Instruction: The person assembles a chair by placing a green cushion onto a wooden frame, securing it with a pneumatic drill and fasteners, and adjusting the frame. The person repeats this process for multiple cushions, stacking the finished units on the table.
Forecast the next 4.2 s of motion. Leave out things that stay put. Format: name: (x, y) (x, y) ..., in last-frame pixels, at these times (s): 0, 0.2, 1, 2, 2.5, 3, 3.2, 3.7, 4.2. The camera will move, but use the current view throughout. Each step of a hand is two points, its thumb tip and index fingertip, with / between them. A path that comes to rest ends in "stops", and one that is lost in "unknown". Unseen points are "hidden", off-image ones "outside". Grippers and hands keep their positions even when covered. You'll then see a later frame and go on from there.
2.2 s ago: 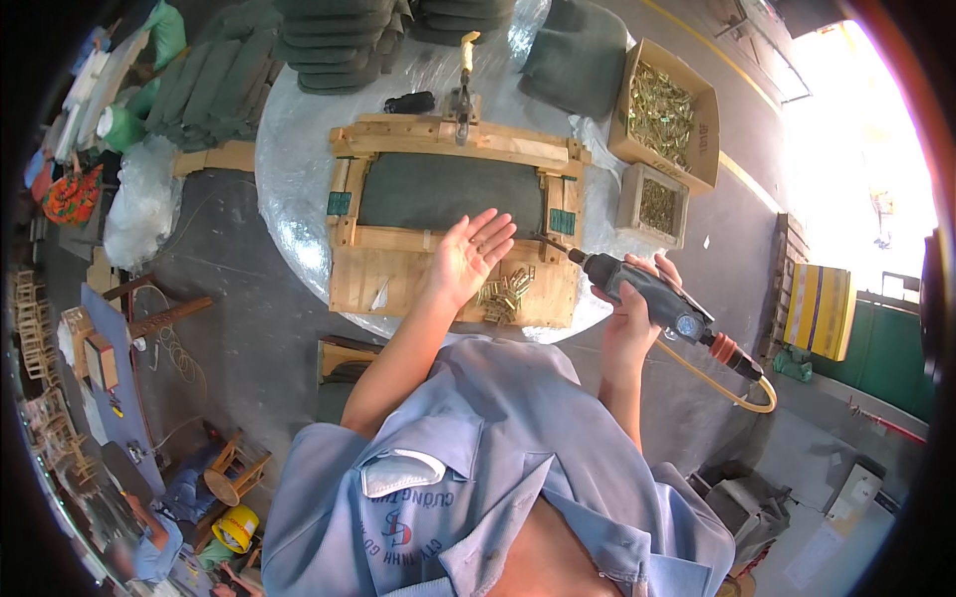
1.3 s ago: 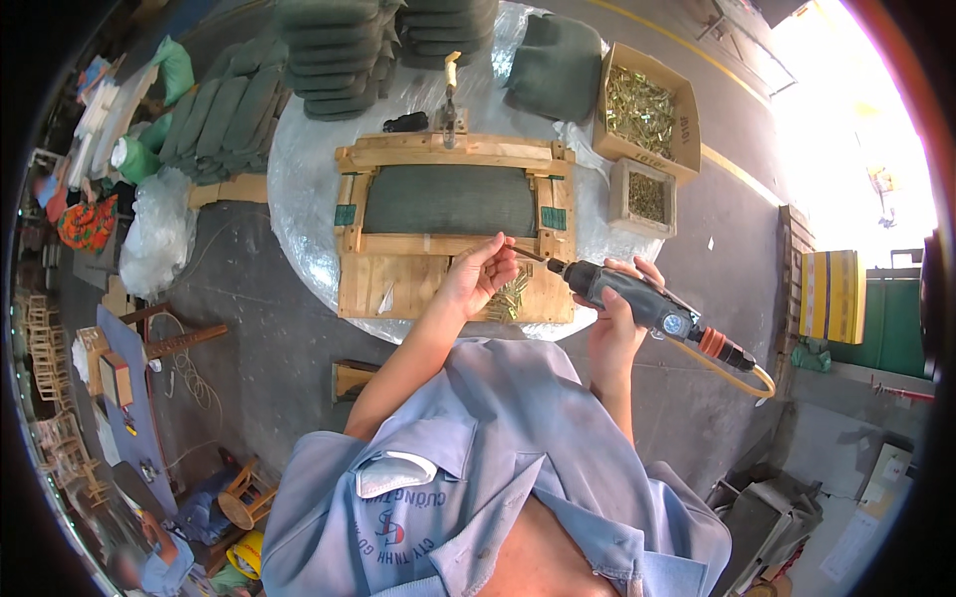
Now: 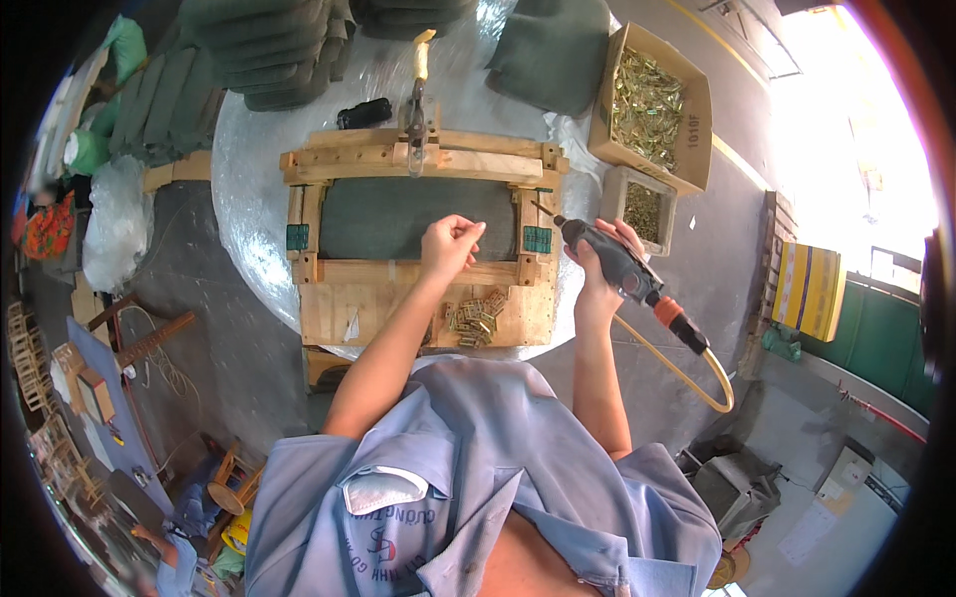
pneumatic drill: (623, 269) (610, 246) (581, 162) (558, 396) (487, 418) (470, 419) (471, 415) (406, 297) (360, 219)
left hand: (482, 224)/(477, 235) (477, 219)/(471, 234) (476, 215)/(473, 230) (393, 254)/(442, 262) (368, 292)/(376, 302) (365, 285)/(368, 296) (367, 280)/(373, 294) (334, 227)/(344, 205) (339, 227)/(347, 196)
right hand: (582, 244)/(617, 222) (569, 227)/(601, 203) (536, 181)/(552, 149) (516, 380)/(562, 339) (454, 399)/(512, 366) (439, 399)/(499, 369) (437, 394)/(498, 364) (359, 267)/(406, 233) (318, 209)/(349, 174)

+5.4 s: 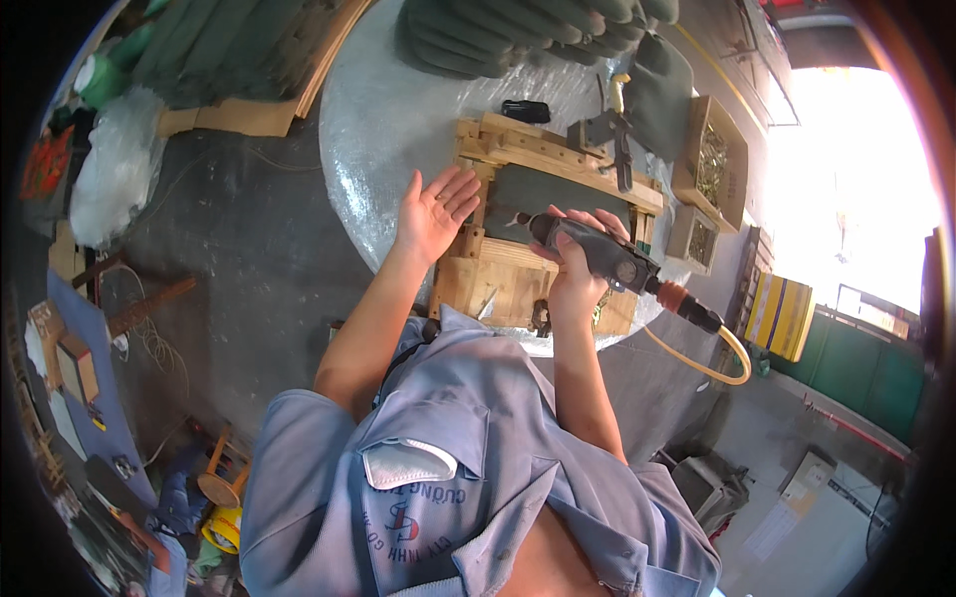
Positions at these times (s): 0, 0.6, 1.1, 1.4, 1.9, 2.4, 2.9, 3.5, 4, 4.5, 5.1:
pneumatic drill: (605, 257) (612, 292) (620, 292) (623, 289) (627, 257) (613, 201) (595, 183) (590, 183) (569, 157) (659, 312) (670, 319)
left hand: (416, 171)/(460, 169) (466, 185)/(504, 201) (476, 215)/(482, 216) (479, 215)/(484, 214) (480, 215)/(484, 218) (484, 195)/(451, 170) (492, 201)/(453, 173) (492, 200)/(453, 171) (491, 201)/(452, 172) (483, 196)/(447, 168) (469, 193)/(430, 175)
right hand: (563, 234)/(601, 210) (570, 267)/(612, 241) (581, 274)/(620, 243) (588, 269)/(625, 241) (589, 241)/(619, 215) (569, 184)/(603, 168) (549, 170)/(574, 153) (542, 171)/(575, 152) (519, 159)/(541, 135) (647, 296)/(661, 282) (651, 309)/(667, 292)

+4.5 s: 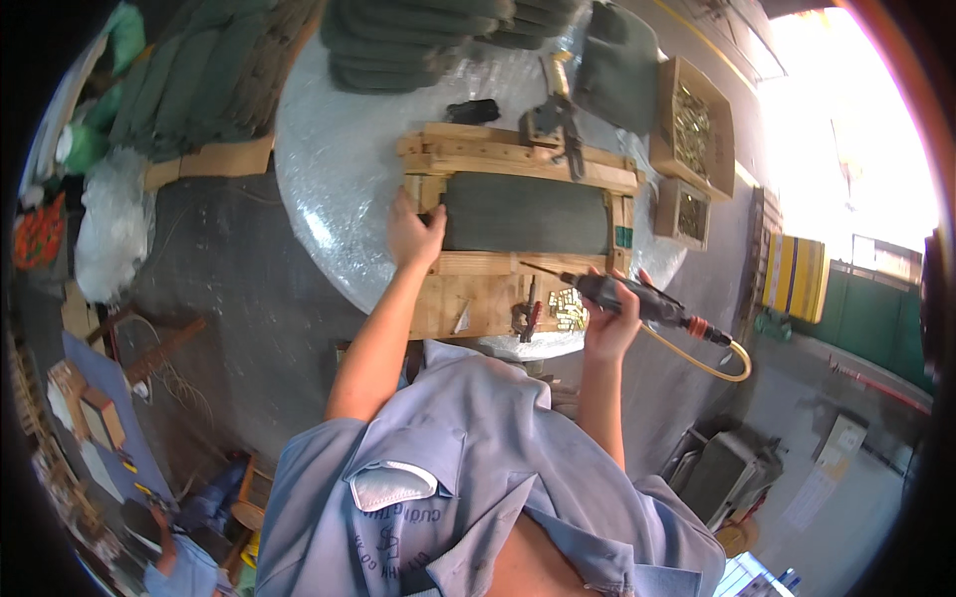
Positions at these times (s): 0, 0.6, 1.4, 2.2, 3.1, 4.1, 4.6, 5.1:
pneumatic drill: (639, 301) (653, 308) (498, 150) (450, 139) (680, 259) hidden hidden (645, 231)
left hand: (440, 208)/(400, 186) (425, 207)/(384, 197) (442, 206)/(395, 199) stops
right hand: (622, 287)/(640, 268) (630, 300)/(648, 278) (466, 160)/(469, 117) (437, 167)/(416, 131) (702, 262)/(679, 245) (589, 67)/(574, 61) (551, 28)/(551, 47) (567, 215)/(552, 222)

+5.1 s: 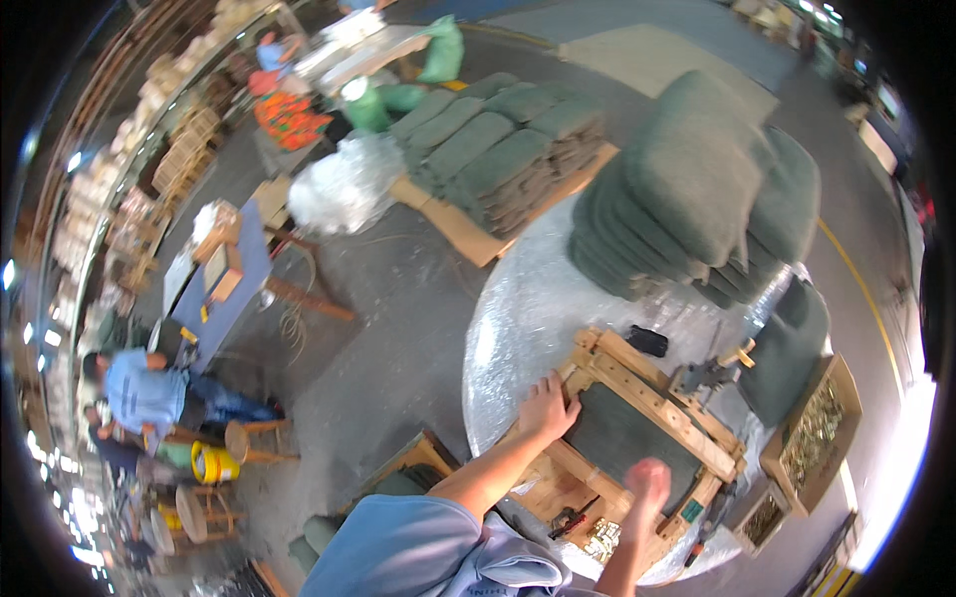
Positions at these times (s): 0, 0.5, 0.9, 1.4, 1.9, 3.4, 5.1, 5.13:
green cushion: (627, 445) (627, 445) (627, 445) (627, 445) (627, 445) (642, 444) (760, 444) (778, 433)
long wooden bar: (657, 406) (657, 406) (661, 403) (639, 471) (513, 346) (517, 328) (521, 334) (521, 334)
left hand: (574, 398)/(549, 371) (582, 397)/(558, 368) (624, 397)/(640, 353) (571, 447)/(578, 409) (465, 371)/(466, 381) (488, 349)/(489, 361) (702, 444)/(707, 457) (697, 441)/(703, 452)
right hand: (660, 466)/(646, 465) (585, 524)/(573, 530) (511, 571)/(511, 569) (479, 572)/(477, 572) (589, 551)/(589, 550) (665, 477)/(657, 481) (651, 555)/(652, 527) (684, 538)/(683, 509)

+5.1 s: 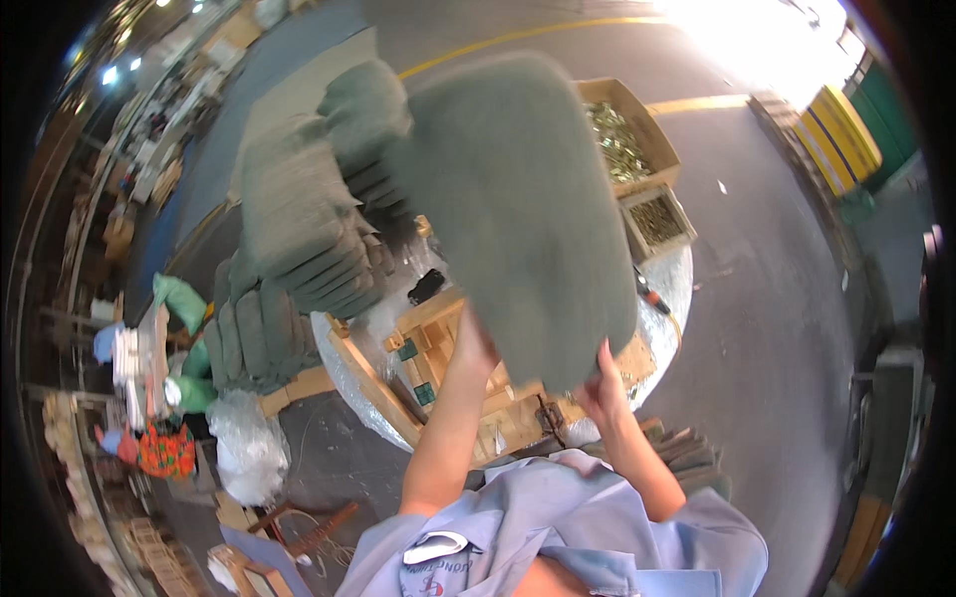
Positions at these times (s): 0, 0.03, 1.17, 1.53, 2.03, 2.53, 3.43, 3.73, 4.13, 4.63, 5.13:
green cushion: (520, 221) (523, 196) (290, 191) stops
green cushion: (366, 107) (366, 107) (364, 98) (495, 139) (422, 442) (436, 528) (548, 410) (546, 350) (517, 329) (508, 320) (504, 317)
wooden jig with hinged sides: (500, 381) (500, 381) (500, 381) (500, 381) (500, 381) (500, 381) (500, 381) (494, 350) (514, 357) (522, 348) (518, 349)
left hand: (471, 290)/(502, 281) (466, 294)/(497, 284) (506, 514)/(521, 518) (476, 482)/(486, 486) (393, 415)/(406, 382) (364, 540)/(375, 492) (459, 438)/(465, 433) (440, 379)/(413, 376) (421, 388)/(413, 390) (450, 363)/(425, 359) (589, 262)/(576, 262)
right hand: (600, 355)/(581, 342) (596, 318)/(575, 306) (394, 110)/(401, 119) (609, 157)/(598, 150) (559, 487)/(555, 463) (337, 439)/(319, 392) (649, 333)/(637, 320) (641, 318)/(627, 312) (596, 272)/(589, 270) (581, 250)/(574, 264) (572, 275)/(565, 282)

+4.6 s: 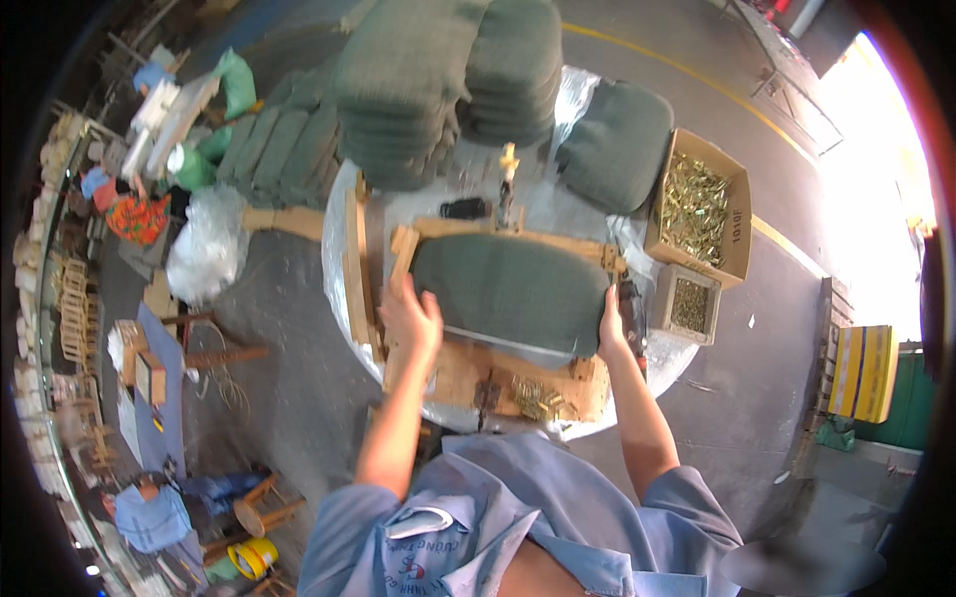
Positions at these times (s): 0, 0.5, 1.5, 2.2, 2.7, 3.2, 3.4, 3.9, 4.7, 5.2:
green cushion: (509, 296) (513, 291) (484, 306) (492, 298) (476, 292) (474, 288) (474, 288) (476, 281) (485, 290) (495, 292)
left hand: (433, 296)/(414, 278) (612, 299)/(600, 290) (618, 314)/(612, 289) (612, 306)/(605, 279) (601, 308)/(593, 279) (455, 267)/(432, 252) (426, 275)/(410, 256) (450, 243)/(443, 220) (453, 239)/(450, 218) (480, 349)/(490, 333)
right hand: (612, 284)/(595, 289) (587, 297)/(576, 297) (598, 294)/(602, 285) (618, 286)/(619, 289) (615, 302)/(618, 315) (600, 273)/(607, 279) (565, 256)/(572, 247) (555, 262)/(563, 237) (558, 258)/(568, 234) (491, 442)/(509, 433)

